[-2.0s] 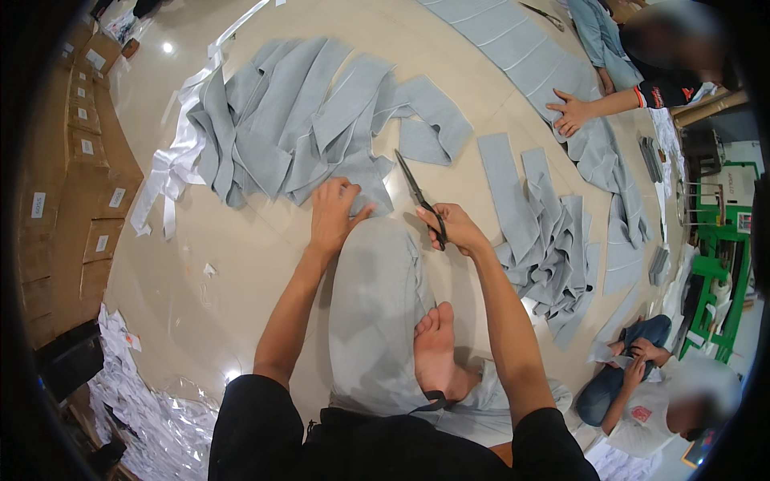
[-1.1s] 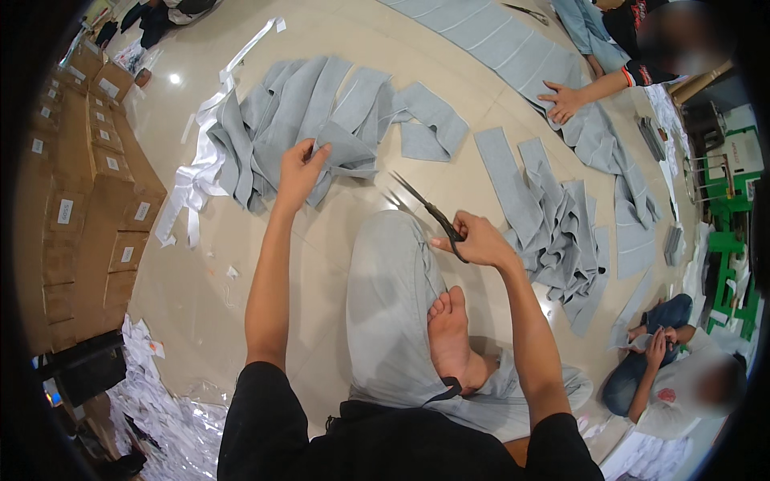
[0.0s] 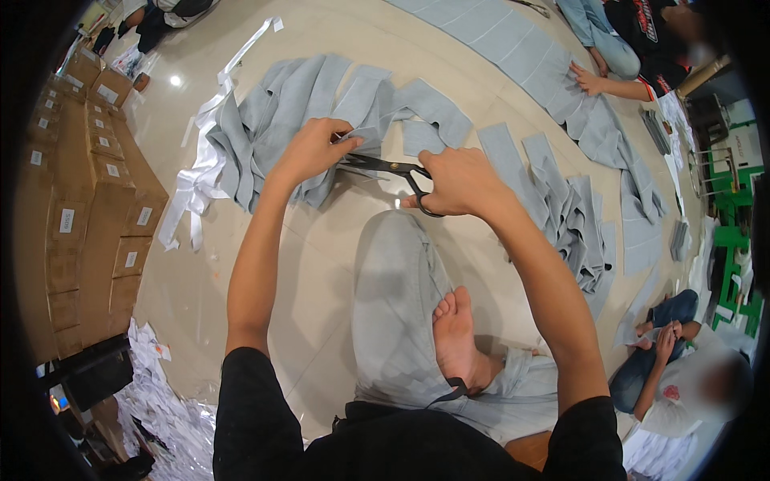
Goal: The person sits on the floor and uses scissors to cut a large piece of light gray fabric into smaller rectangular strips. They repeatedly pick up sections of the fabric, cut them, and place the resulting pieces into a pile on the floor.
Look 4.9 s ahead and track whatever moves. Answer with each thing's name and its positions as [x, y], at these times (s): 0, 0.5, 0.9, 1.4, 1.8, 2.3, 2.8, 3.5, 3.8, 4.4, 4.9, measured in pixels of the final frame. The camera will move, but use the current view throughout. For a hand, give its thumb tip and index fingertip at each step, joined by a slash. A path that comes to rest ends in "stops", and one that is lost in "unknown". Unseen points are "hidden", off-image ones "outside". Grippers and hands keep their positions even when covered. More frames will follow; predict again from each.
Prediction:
black scissors: [395, 167] [393, 169] [474, 211] [509, 275] [518, 311] [496, 307] [481, 309] [481, 308] [488, 306] [495, 300] [479, 301]
gray fabric strip: [365, 126] [369, 128] [366, 134] [454, 68] [571, 198] [551, 242] [551, 242] hidden hidden hidden hidden
gray fabric strip: [436, 117] [436, 117] [436, 117] [436, 117] [436, 117] [442, 130] [557, 216] [593, 284] stops
gray fabric strip: hidden hidden hidden hidden hidden hidden hidden [407, 121] [395, 121] [508, 164] [515, 178]
left hand: [359, 142]/[342, 143] [360, 141]/[345, 142] [356, 158]/[335, 159] [487, 45]/[466, 57] [616, 195]/[603, 189] [458, 159]/[452, 148] [538, 234]/[530, 197] [545, 236]/[537, 229] [385, 137]/[375, 127] [508, 164]/[500, 152] [532, 214]/[532, 196]
right hand: [412, 209]/[439, 177] [407, 206]/[434, 179] [475, 244]/[505, 233] [498, 302]/[516, 310] [504, 324]/[509, 336] [485, 329]/[492, 334] [475, 335]/[483, 333] [473, 334]/[487, 336] [480, 330]/[495, 337] [485, 324]/[501, 334] [477, 327]/[495, 335]

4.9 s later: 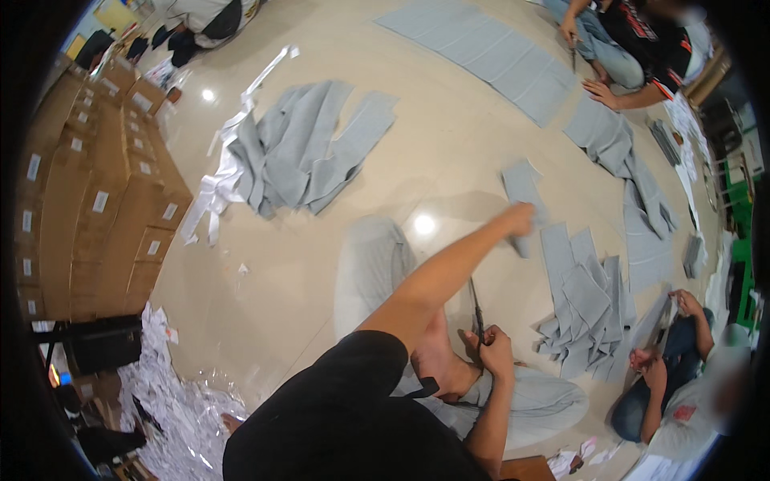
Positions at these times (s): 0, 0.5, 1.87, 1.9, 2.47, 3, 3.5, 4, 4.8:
black scissors: [478, 313] [490, 316] [515, 305] [516, 304] [523, 298] [517, 298] [514, 294] [506, 298] [519, 303]
gray fabric strip: [523, 198] [574, 260] hidden hidden hidden hidden hidden hidden hidden
gray fabric strip: [357, 141] [357, 141] [357, 123] [356, 124] [371, 151] stops
gray fabric strip: hidden hidden [264, 152] [264, 152] [279, 164] [239, 94] [531, 192] [608, 241] [582, 262]
gray fabric strip: hidden hidden hidden hidden hidden hidden hidden [292, 149] [286, 165]
left hand: [539, 234]/[542, 217] [394, 175]/[373, 142] [361, 96]/[358, 91] [364, 101]/[362, 96] [273, 167]/[268, 172] [216, 60]/[228, 59] [531, 186]/[529, 187] [633, 283]/[627, 276] [286, 172]/[278, 174]
right hand: [472, 337]/[491, 349] [477, 337]/[496, 347] [500, 330]/[521, 327] [503, 329]/[522, 325] [514, 317]/[526, 320] [514, 291]/[525, 291] [504, 312]/[512, 313] [492, 310]/[501, 310] [506, 331]/[521, 325]

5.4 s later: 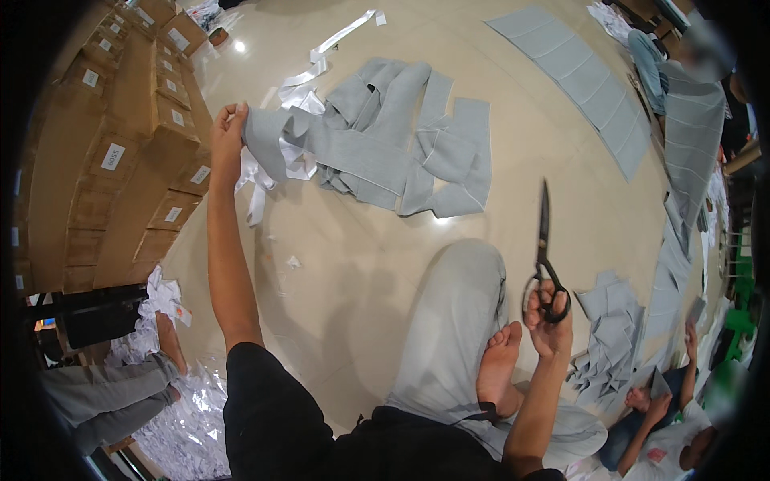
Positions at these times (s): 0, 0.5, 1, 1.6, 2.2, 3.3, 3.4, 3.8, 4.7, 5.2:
black scissors: [543, 255] [454, 256] [512, 316] [515, 317] [496, 303] [492, 300] [518, 321] [559, 338] stops
gray fabric strip: [272, 138] [279, 125] [318, 138] [306, 142] [314, 122] [356, 87] [409, 85] [630, 169] [627, 339] [627, 339]
gray fabric strip: hidden hidden hidden hidden hidden hidden hidden [581, 251] [559, 287] [527, 234]
left hand: [244, 106]/[247, 110] [239, 78]/[244, 73] [345, 153]/[304, 153] [302, 160]/[277, 148] [279, 90]/[252, 73] [328, 68]/[298, 38] [380, 59]/[347, 22] [623, 144]/[622, 95] [610, 262]/[616, 238] [527, 235]/[517, 228]
right hand: [566, 298]/[542, 293] [487, 308]/[457, 297] [533, 353]/[508, 340] [536, 355]/[506, 341] [520, 328]/[486, 334] [518, 329]/[492, 339] [542, 348]/[514, 353] [563, 357]/[547, 360] [565, 348]/[545, 351] [566, 347]/[547, 350]

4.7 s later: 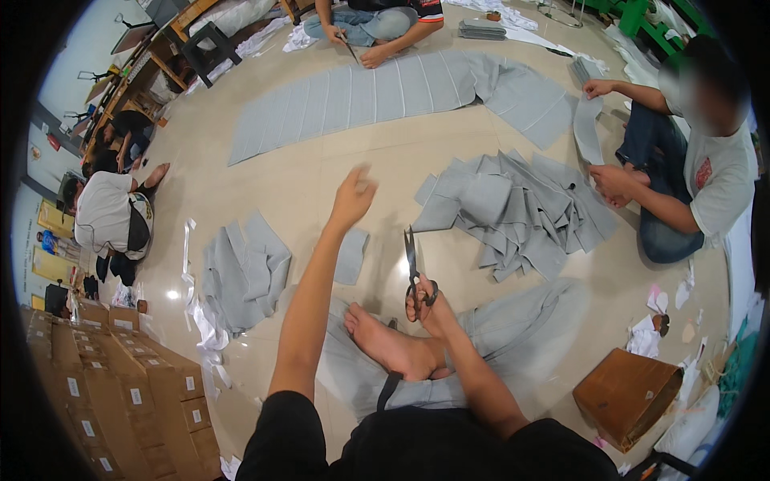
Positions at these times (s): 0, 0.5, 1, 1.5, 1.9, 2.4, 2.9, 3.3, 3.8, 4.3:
black scissors: [413, 271] [412, 270] [411, 272] [406, 278] [373, 275] [285, 262] [260, 264] [284, 262] [418, 286] [385, 272]
gray fabric strip: [261, 272] [261, 272] [261, 272] [255, 275] [265, 274] [228, 267] [225, 264] [229, 261] [339, 192] [425, 199]
gray fabric strip: [350, 256] [336, 246] [401, 173] [421, 201] hidden hidden hidden hidden hidden hidden
left hand: [375, 193]/[366, 175] [342, 244]/[335, 248] [397, 170]/[396, 167] [264, 281]/[253, 279] [263, 287]/[256, 289] [218, 253]/[216, 249] [220, 252]/[218, 247] [220, 248]/[216, 244] [345, 192]/[345, 169] [295, 271]/[285, 265]
right hand: [424, 275]/[416, 294] [428, 273]/[419, 291] [425, 274]/[423, 295] [421, 278]/[419, 297] [386, 274]/[388, 291] [301, 282]/[312, 255] [278, 283]/[286, 255] [302, 279]/[312, 258] [421, 306]/[435, 303] [392, 298]/[404, 291]

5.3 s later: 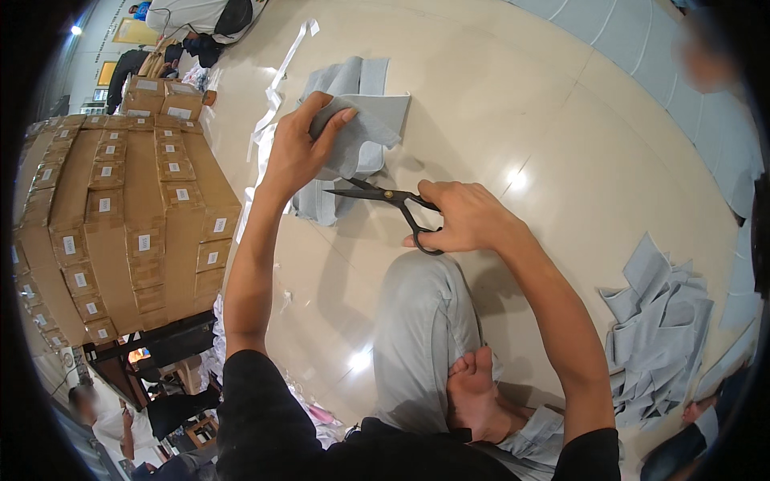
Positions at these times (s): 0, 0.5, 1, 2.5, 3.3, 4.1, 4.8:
black scissors: [392, 196] [385, 193] [393, 194] [473, 230] [356, 268] [355, 256] [330, 250]
gray fabric strip: [367, 124] [376, 120] [390, 122] [613, 312] hidden hidden hidden
gray fabric strip: hidden hidden hidden [353, 148] [351, 146] [348, 144] [322, 151]
left hand: [347, 117]/[333, 114] [365, 116]/[347, 112] [385, 109]/[363, 104] [430, 213]/[429, 196] [367, 214]/[366, 205] [365, 212]/[363, 203] [307, 175]/[307, 179]
right hand: [413, 246]/[436, 210] [412, 240]/[433, 209] [413, 241]/[441, 210] [471, 260]/[487, 271] [348, 254]/[382, 292] [359, 239]/[370, 274] [328, 291]/[364, 279]

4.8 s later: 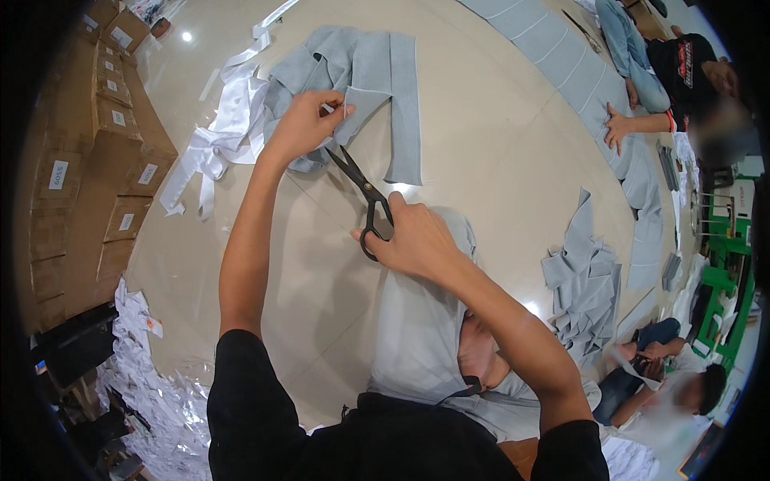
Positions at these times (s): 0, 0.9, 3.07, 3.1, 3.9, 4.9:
black scissors: [368, 191] [381, 173] [552, 317] [553, 311] [426, 165] [429, 129]
gray fabric strip: [366, 94] [368, 80] [573, 210] stops
large gray fabric piece: [310, 82] [310, 82] [322, 91] [321, 91] [332, 84] [347, 82]
left hand: [354, 109]/[339, 115] [371, 90]/[354, 94] [332, 144]/[326, 138] [333, 143]/[327, 137] [411, 67]/[394, 73] [394, 26]/[383, 42]
right hand: [363, 237]/[401, 225] [371, 217]/[409, 208] [549, 331]/[543, 337] [549, 323]/[544, 329] [427, 214]/[462, 202] [427, 178]/[463, 166]

